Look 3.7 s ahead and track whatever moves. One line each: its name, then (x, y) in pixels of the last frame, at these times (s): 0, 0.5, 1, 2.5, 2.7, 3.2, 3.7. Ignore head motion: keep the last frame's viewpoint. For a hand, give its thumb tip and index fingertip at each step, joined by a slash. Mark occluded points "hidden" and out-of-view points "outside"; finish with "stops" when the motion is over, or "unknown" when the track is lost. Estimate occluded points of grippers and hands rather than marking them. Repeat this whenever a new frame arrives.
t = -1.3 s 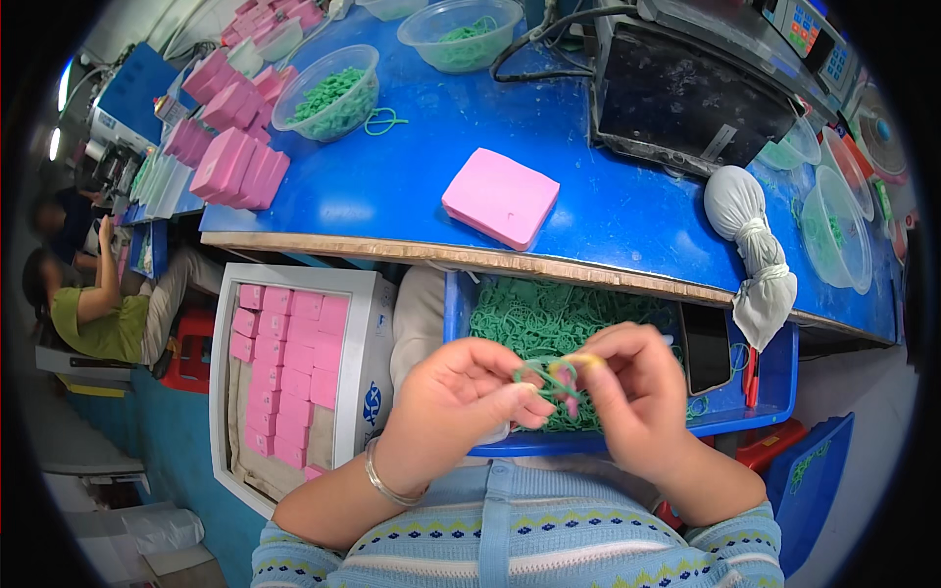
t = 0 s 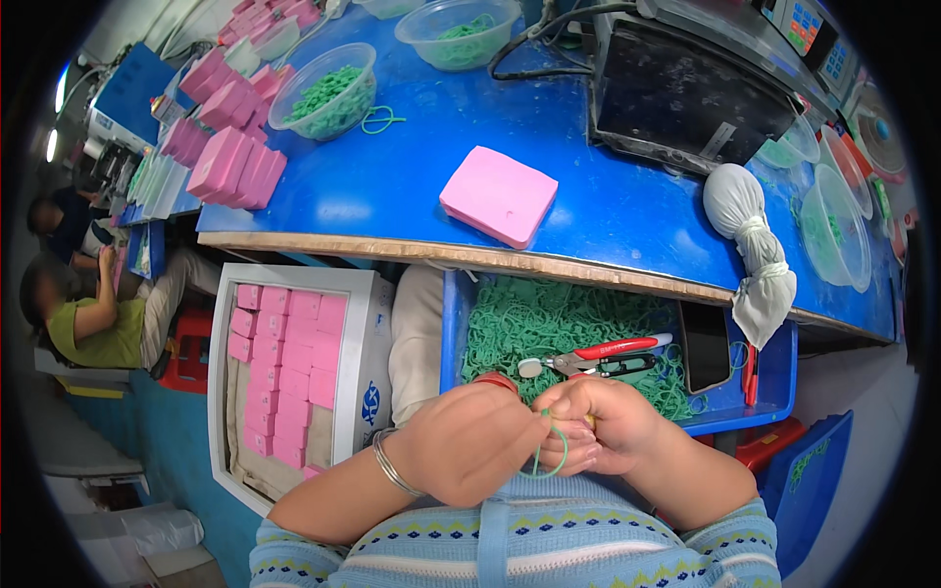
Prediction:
green rubber cord loop: (547, 445) (535, 374) (538, 396) hidden hidden hidden hidden
pink rectangular mold block: (498, 196) (498, 196) (498, 196) (498, 196) (498, 196) (498, 196) (475, 300)
small yellow and pink rubber piece: (588, 420) (599, 390) (600, 400) (554, 375) (549, 379) (569, 363) (649, 214)
left hand: (520, 440)/(538, 424) (537, 405)/(535, 382) (542, 416)/(546, 376) (325, 99)/(314, 84) (322, 92)/(310, 92) (491, 196)/(493, 93) (524, 372)/(479, 252)
right hand: (559, 416)/(583, 429) (562, 385)/(557, 371) (557, 400)/(554, 391) (543, 378)/(536, 368) (535, 381)/(528, 373) (552, 360)/(549, 343) (547, 334)/(575, 225)

